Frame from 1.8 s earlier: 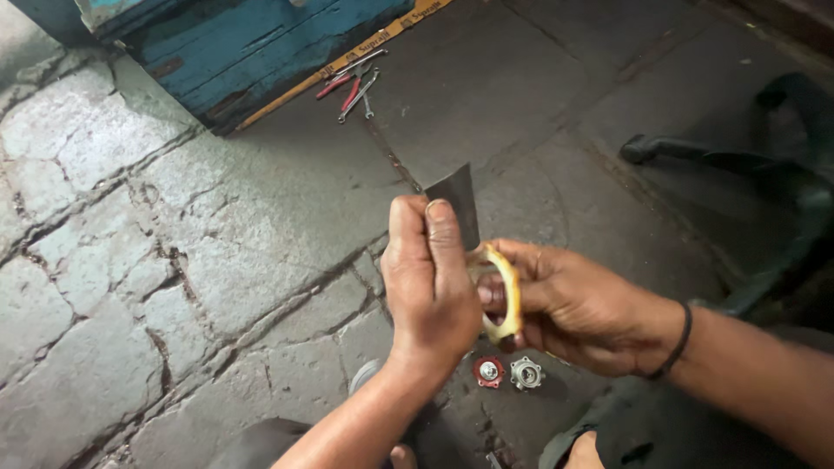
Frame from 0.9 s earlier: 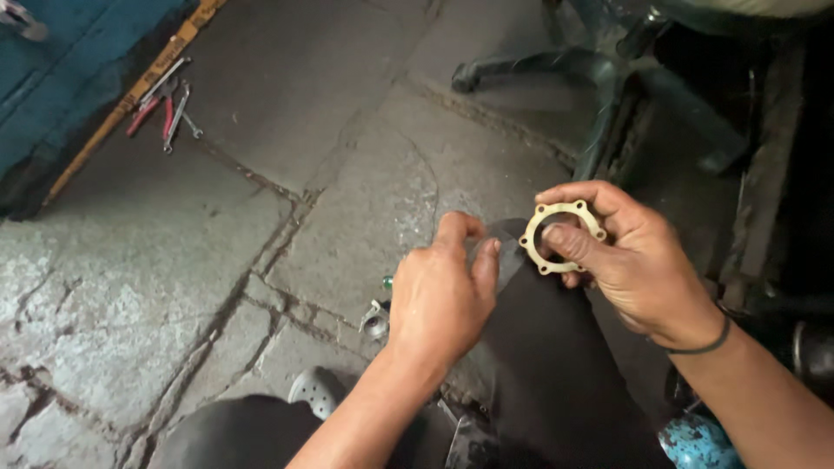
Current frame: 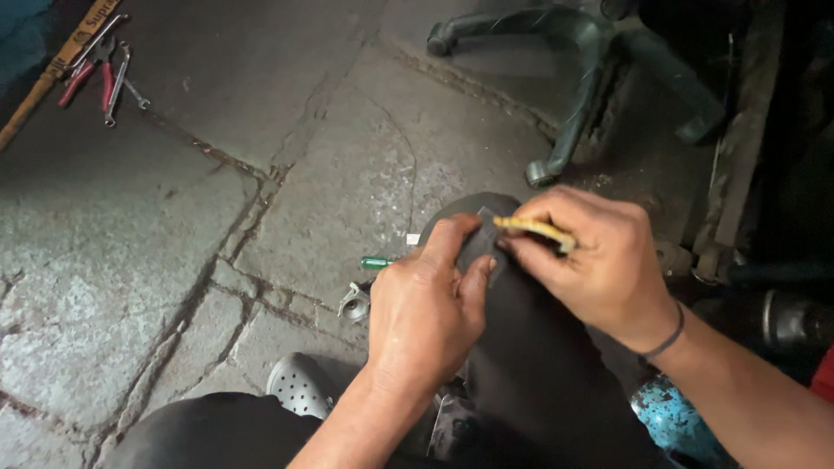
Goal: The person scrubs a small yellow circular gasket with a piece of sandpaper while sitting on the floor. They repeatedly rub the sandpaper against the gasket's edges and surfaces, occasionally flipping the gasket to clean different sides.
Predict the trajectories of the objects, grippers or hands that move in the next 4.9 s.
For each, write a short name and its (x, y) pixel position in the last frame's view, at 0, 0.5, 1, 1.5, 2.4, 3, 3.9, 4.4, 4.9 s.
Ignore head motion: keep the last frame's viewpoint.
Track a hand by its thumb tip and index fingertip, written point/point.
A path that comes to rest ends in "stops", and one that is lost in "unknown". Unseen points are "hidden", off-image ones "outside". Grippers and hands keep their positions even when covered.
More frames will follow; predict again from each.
yellow circular gasket: (536, 231) (523, 246) (517, 253) (515, 238) (535, 200) (507, 211) (518, 218) (505, 220) (514, 222)
dark gray sandpaper piece: (481, 244) (478, 240) (479, 235) (478, 236) (481, 241) (468, 251) stops
left hand: (491, 262)/(472, 223) (480, 261)/(463, 228) (475, 257)/(462, 224) (469, 251)/(463, 222) (473, 253)/(469, 220) (473, 259)/(464, 215) stops
right hand: (509, 236)/(515, 214) (509, 244)/(498, 219) (501, 259)/(494, 235) (500, 249)/(490, 228) (544, 201)/(516, 166) (496, 225)/(504, 165) (503, 235)/(520, 173) (495, 234)/(508, 177) (506, 232)/(518, 180)

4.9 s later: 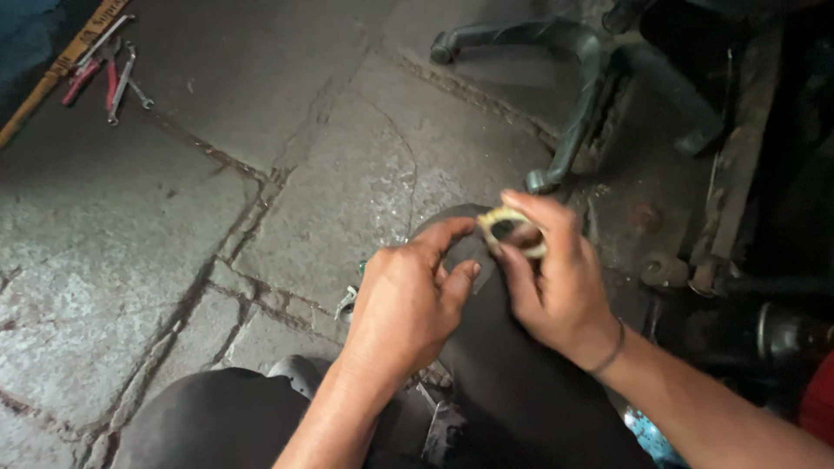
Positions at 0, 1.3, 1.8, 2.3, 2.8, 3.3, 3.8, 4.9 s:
yellow circular gasket: (512, 233) (543, 228) (528, 224) (525, 249) (519, 247) (515, 249) (506, 256) (538, 244)
left hand: (473, 271)/(465, 225) (484, 281)/(470, 233) (480, 288)/(472, 241) (476, 271)/(465, 234) (461, 268)/(448, 243) (456, 270)/(443, 244) (452, 270)/(441, 246) (460, 276)/(448, 241)
right hand: (504, 243)/(517, 193) (566, 232)/(508, 200) (512, 242)/(527, 180) (509, 261)/(532, 199) (506, 258)/(527, 207) (500, 262)/(520, 214) (488, 265)/(509, 224) (556, 241)/(521, 226)

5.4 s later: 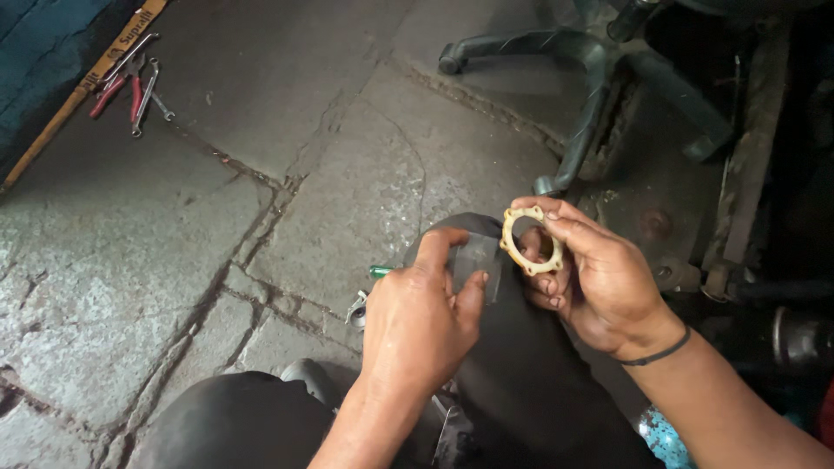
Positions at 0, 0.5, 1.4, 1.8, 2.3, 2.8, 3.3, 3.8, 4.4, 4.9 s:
yellow circular gasket: (532, 240) (566, 253) (535, 242) (524, 241) (524, 234) (548, 236) (537, 226) (498, 242) (509, 255) (505, 243)
left hand: (479, 280)/(458, 240) (471, 264)/(450, 236) (481, 286)/(469, 241) (479, 284)/(468, 237) (476, 283)/(463, 236) (474, 279)/(460, 231) stops
right hand: (556, 218)/(519, 211) (555, 230)/(535, 228) (544, 210)/(512, 201) (531, 247)/(506, 202) (551, 231)/(524, 252) (557, 208)/(580, 256) (575, 196)/(551, 244) (499, 232)/(532, 252) (514, 236)/(530, 260) (511, 221)/(519, 244)

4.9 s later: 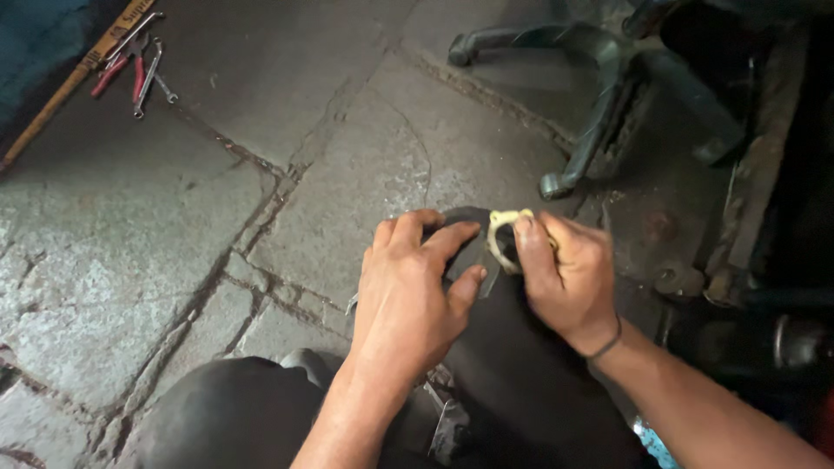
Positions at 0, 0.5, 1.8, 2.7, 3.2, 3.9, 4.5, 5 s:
yellow circular gasket: (516, 241) (519, 244) (563, 245) (580, 237) (537, 249) (538, 254) (536, 255) (534, 270)
left hand: (477, 277)/(471, 227) (479, 276)/(471, 224) (481, 279)/(482, 231) (461, 296)/(469, 231) (483, 270)/(438, 250) (483, 262)/(432, 213) (483, 266)/(455, 207) (485, 267)/(453, 203)
right hand: (524, 219)/(529, 242) (527, 222)/(528, 238) (555, 209)/(587, 261) (565, 230)/(570, 223) (544, 244)/(543, 235) (521, 264)/(519, 243) (520, 265)/(515, 247) (520, 280)/(523, 268)

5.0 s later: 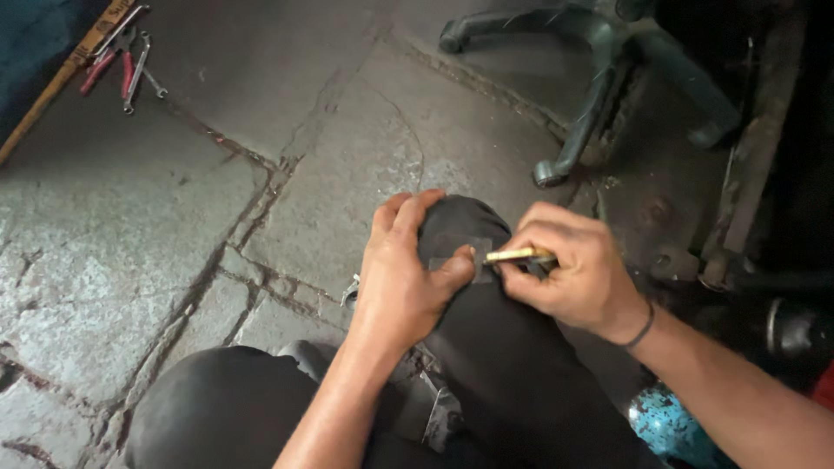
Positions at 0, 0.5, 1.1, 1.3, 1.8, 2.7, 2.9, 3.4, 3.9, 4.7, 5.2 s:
yellow circular gasket: (517, 257) (519, 257) (517, 263) (516, 264) (519, 262) (556, 237) (550, 237) (547, 237) (516, 256) (511, 241) (565, 238)
left hand: (467, 255)/(435, 191) (467, 255)/(433, 191) (465, 255)/(423, 191) (466, 254)/(421, 189) (465, 254)/(420, 188) (471, 258)/(425, 198) (471, 258)/(425, 198) (472, 259)/(426, 199) (471, 260)/(451, 203) (473, 261)/(462, 210) (471, 261)/(461, 212)
right hand: (503, 267)/(506, 255) (503, 268)/(510, 257) (504, 274)/(509, 261) (506, 277)/(507, 263) (508, 273)/(517, 264) (559, 238)/(519, 236) (556, 234)/(515, 235) (544, 228)/(527, 214) (494, 257)/(495, 235) (493, 244)/(498, 225) (569, 204)/(537, 209)

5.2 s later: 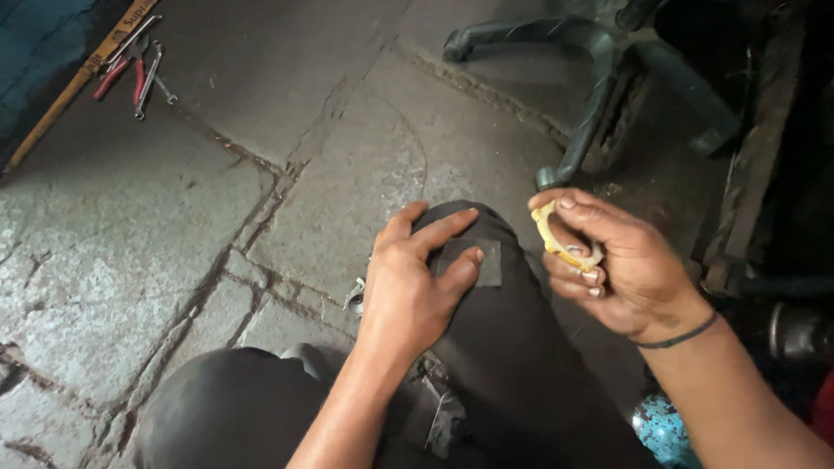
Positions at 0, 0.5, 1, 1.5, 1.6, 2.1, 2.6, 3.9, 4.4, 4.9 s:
yellow circular gasket: (567, 237) (558, 243) (548, 237) (531, 233) (520, 239) (486, 211) (516, 218) (548, 232) (536, 236) (513, 232)
left hand: (475, 259)/(466, 211) (476, 257)/(469, 211) (478, 256)/(468, 211) (474, 256)/(489, 207) (487, 254)/(498, 212) (450, 232)/(447, 219) (487, 248)/(475, 231) (467, 293)/(473, 271) (484, 293)/(476, 245) (498, 281)/(472, 238)
right hand: (571, 204)/(540, 209) (552, 217)/(527, 223) (553, 210)/(531, 214) (546, 204)/(504, 201) (534, 212)/(489, 208) (547, 197)/(510, 198) (544, 208)/(516, 203) (549, 205)/(528, 204) (531, 212)/(515, 211) (514, 235)/(505, 223)

